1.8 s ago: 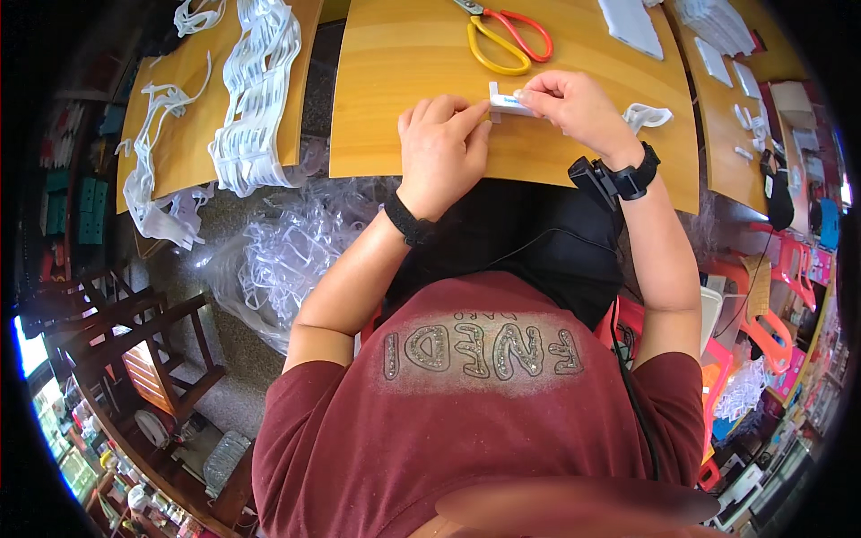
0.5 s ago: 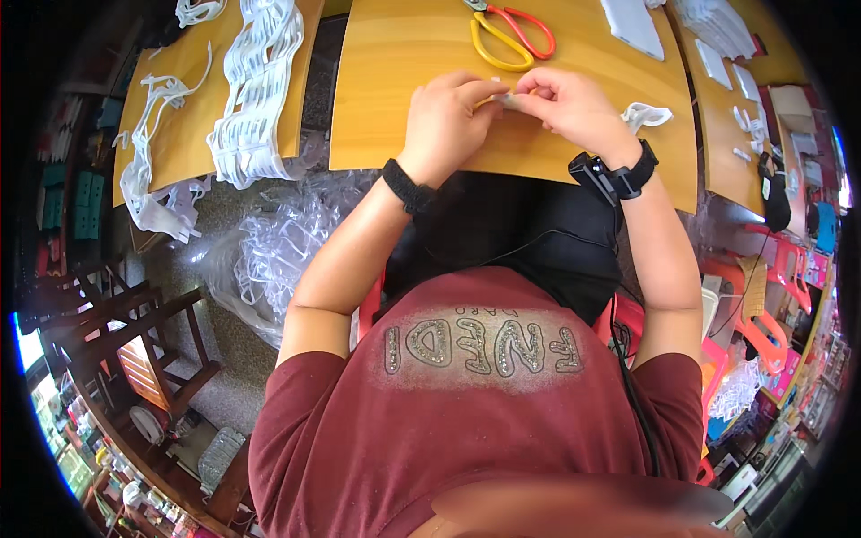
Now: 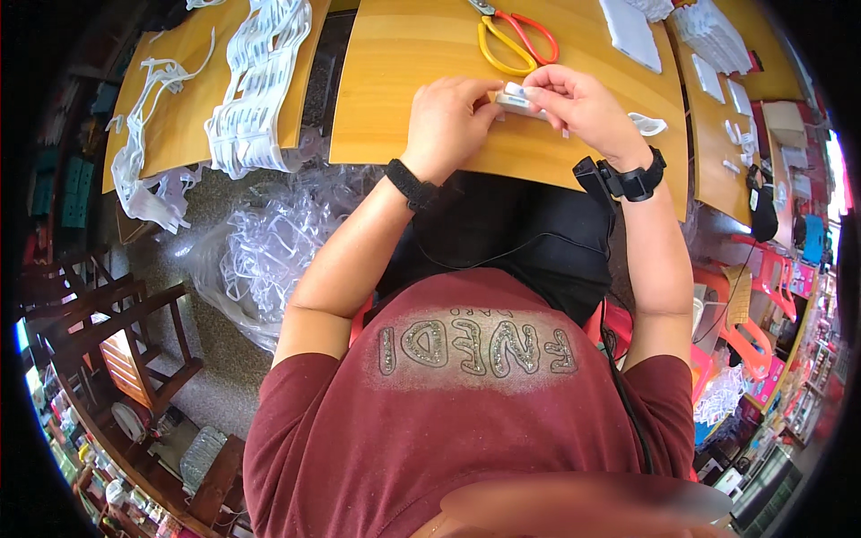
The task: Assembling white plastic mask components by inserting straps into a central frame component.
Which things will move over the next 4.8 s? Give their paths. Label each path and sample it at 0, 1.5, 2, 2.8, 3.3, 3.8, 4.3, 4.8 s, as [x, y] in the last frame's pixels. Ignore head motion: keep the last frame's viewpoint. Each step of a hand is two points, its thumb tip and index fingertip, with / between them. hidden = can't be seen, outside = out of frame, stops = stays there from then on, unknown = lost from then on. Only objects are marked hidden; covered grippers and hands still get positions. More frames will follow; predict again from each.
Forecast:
white label strip with blue print: [518, 94] [517, 101] [542, 106] stops
white label strip with blue print: hidden hidden hidden hidden [613, 144] [607, 142] [619, 128] [636, 160]
left hand: [496, 104]/[496, 91] [498, 103]/[499, 92] [497, 101]/[496, 93] [493, 116]/[512, 102] [497, 111]/[507, 96] [618, 121]/[614, 97] [633, 137]/[623, 142] [637, 166]/[635, 179]
right hand: [530, 92]/[522, 94] [519, 92]/[529, 106] [573, 108]/[570, 106] [572, 113]/[573, 111] [657, 144]/[656, 144] [636, 127]/[634, 124] [636, 154]/[638, 142] [660, 170]/[643, 158]

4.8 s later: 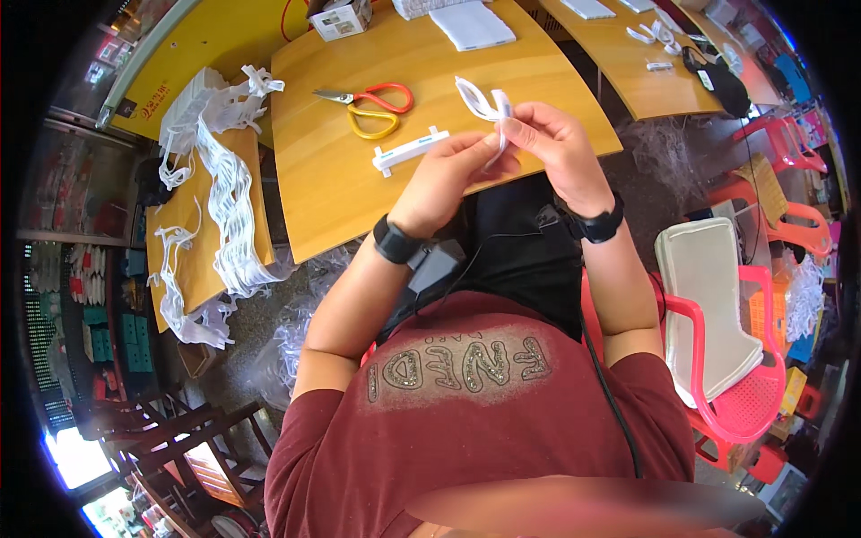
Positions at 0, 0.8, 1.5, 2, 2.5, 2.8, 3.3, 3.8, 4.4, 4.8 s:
white label strip with blue print: [502, 132] [484, 142] [478, 153] [474, 121] [457, 128] [461, 134] [480, 128] [454, 173] [399, 150] [394, 153]
white label strip with blue print: hidden hidden hidden [578, 128] [525, 122] [504, 161] stops
left hand: [494, 138]/[512, 148] [466, 133]/[478, 143] [466, 136]/[481, 148] [414, 108]/[433, 119] [412, 111]/[433, 115] [432, 119]/[450, 125] [465, 171]/[475, 159] [440, 179]/[438, 164] [389, 184]/[385, 169] [390, 182]/[389, 167]
right hand: [508, 125]/[495, 127] [491, 151]/[498, 136] [486, 160]/[493, 146] [657, 122]/[649, 128] [517, 93]/[519, 84] [464, 150]/[470, 153] [474, 120]/[469, 125] [461, 176]/[459, 167] [405, 144]/[417, 151] [399, 148]/[414, 152]

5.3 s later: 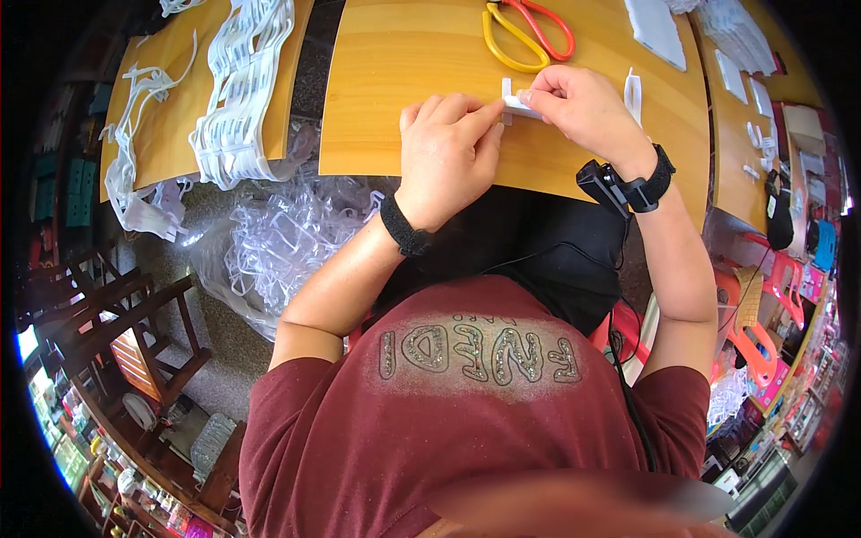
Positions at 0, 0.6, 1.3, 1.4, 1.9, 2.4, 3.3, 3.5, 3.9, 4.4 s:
white label strip with blue print: [519, 98] [536, 105] [549, 107] [550, 108] [552, 108] [552, 108] hidden hidden hidden hidden
white label strip with blue print: [640, 202] [640, 202] [640, 202] [640, 202] [640, 202] [619, 201] [530, 104] [528, 104] [529, 103] [550, 105]
left hand: [495, 127]/[502, 108] [507, 107]/[507, 95] [504, 105]/[505, 95] [504, 105]/[504, 98] [498, 103]/[494, 82] [553, 151]/[557, 133] [490, 121]/[498, 105] [491, 123]/[499, 108] [495, 124]/[502, 109] [508, 105]/[509, 91]
right hand: [529, 95]/[536, 104] [558, 104]/[556, 108] [583, 111]/[580, 111] [586, 111]/[583, 111] [635, 201]/[638, 188] [619, 193]/[609, 183] [540, 98]/[540, 100] [538, 99]/[541, 104] [540, 97]/[547, 107] [570, 100]/[567, 104]

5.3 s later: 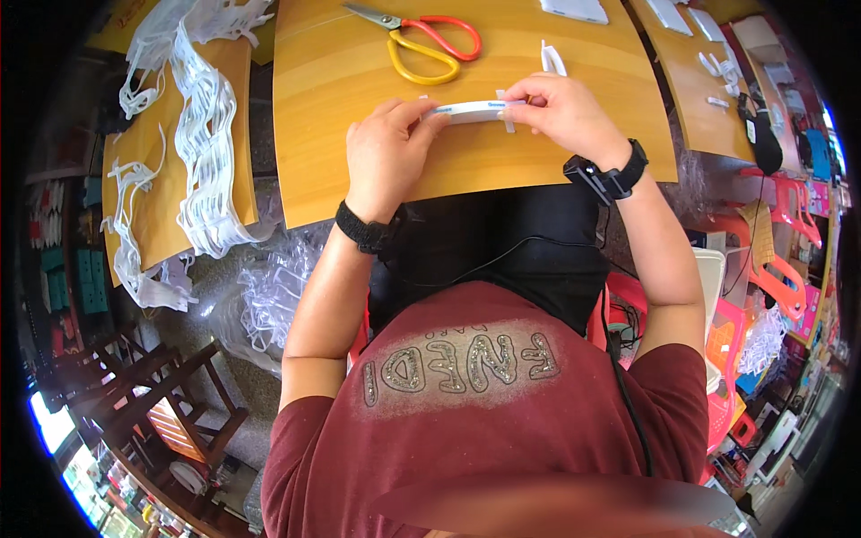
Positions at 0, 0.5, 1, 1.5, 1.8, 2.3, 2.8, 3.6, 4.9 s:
bunch of white label strips: [553, 59] [556, 76] [592, 133] [578, 148] [548, 176] [585, 147] [562, 150] [552, 170] [472, 145]
white label strip with blue print: hidden hidden hidden hidden [656, 122] hidden hidden [597, 122] [597, 122]
white label strip with blue print: hidden hidden hidden hidden [690, 120] [623, 134] [594, 83] hidden [538, 50]
white label strip with blue print: hidden hidden hidden hidden hidden hidden hidden [561, 224] [607, 137]
left hand: [441, 120]/[432, 105] [431, 110]/[411, 88] [578, 140]/[570, 146] [556, 159]/[544, 174] [543, 188]/[538, 211] [571, 126]/[575, 119] [537, 126]/[550, 123] [524, 158]/[539, 163] [489, 145]/[509, 156]
right hand: [509, 109]/[503, 101] [568, 108]/[575, 93] [585, 164]/[585, 161] [582, 142]/[573, 139] [664, 109]/[651, 111] [598, 133]/[583, 135] [608, 61]/[591, 64] [546, 156]/[536, 143] [611, 113]/[586, 114]

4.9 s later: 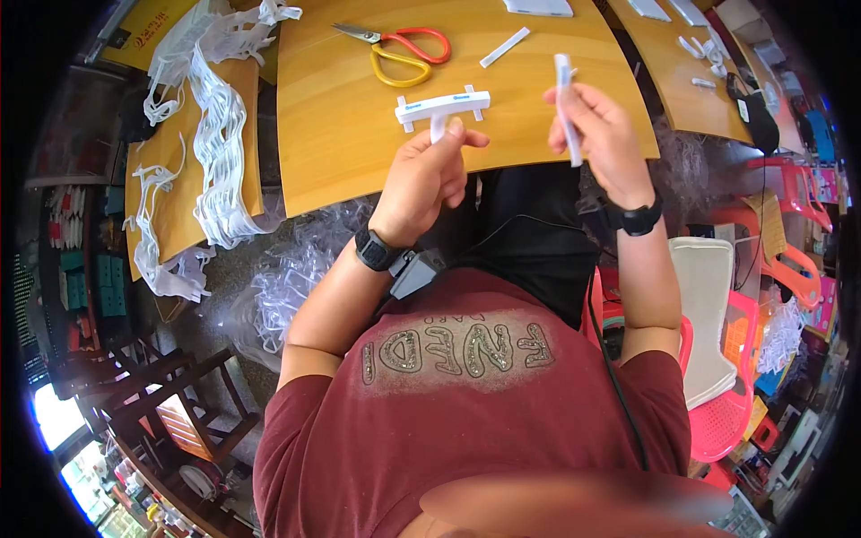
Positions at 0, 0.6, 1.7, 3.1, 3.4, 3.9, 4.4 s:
bunch of white label strips: [439, 128] [442, 144] [431, 170] [431, 138] [427, 140] [422, 154] [453, 175]
white label strip with blue print: [559, 100] [559, 100] [559, 100] [559, 100] [559, 100] [567, 99] [527, 86]
white label strip with blue print: [568, 110] [493, 152] [434, 107] [449, 100] stops
left hand: [461, 131]/[483, 142] [459, 119]/[461, 118] [414, 145]/[414, 119] [420, 115]/[419, 106] [418, 115]/[417, 108] [417, 124]/[413, 108] [452, 136]/[451, 120]
right hand: [573, 90]/[552, 96] [482, 124]/[470, 129] [447, 98]/[451, 101] [489, 92]/[488, 94] [494, 93]/[494, 94] [583, 73]/[588, 78] [538, 91]/[536, 98]

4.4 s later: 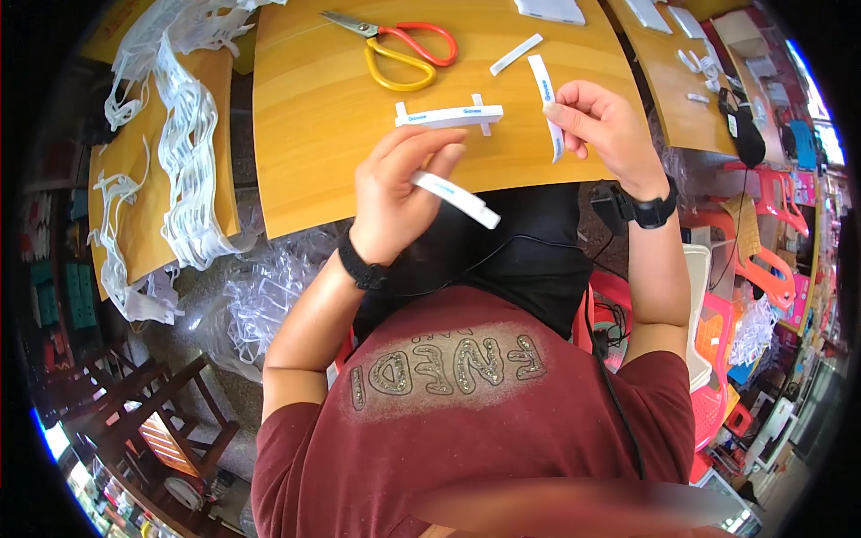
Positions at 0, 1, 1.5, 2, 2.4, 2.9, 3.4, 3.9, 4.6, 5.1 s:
bunch of white label strips: [457, 198] [470, 199] [476, 200] [425, 177] [432, 177] [435, 179] [436, 166] [428, 153] stops
white label strip with blue print: [549, 108] [479, 114] [472, 158] [415, 120] [401, 119] [405, 119] [404, 118] [446, 110] stops
left hand: [457, 153]/[458, 136] [476, 164]/[477, 149] [467, 162]/[464, 149] [395, 144]/[399, 126] [402, 150]/[407, 125] [405, 150]/[410, 126] [412, 141]/[419, 110] [415, 129]/[415, 113] stops
right hand: [551, 109]/[547, 114] [514, 103]/[503, 98] [507, 146]/[505, 137] [455, 108]/[459, 109] [435, 105]/[446, 106] [437, 105]/[446, 107] [437, 102]/[442, 103] [515, 98]/[506, 95] [512, 108]/[499, 98] [511, 113]/[502, 106]

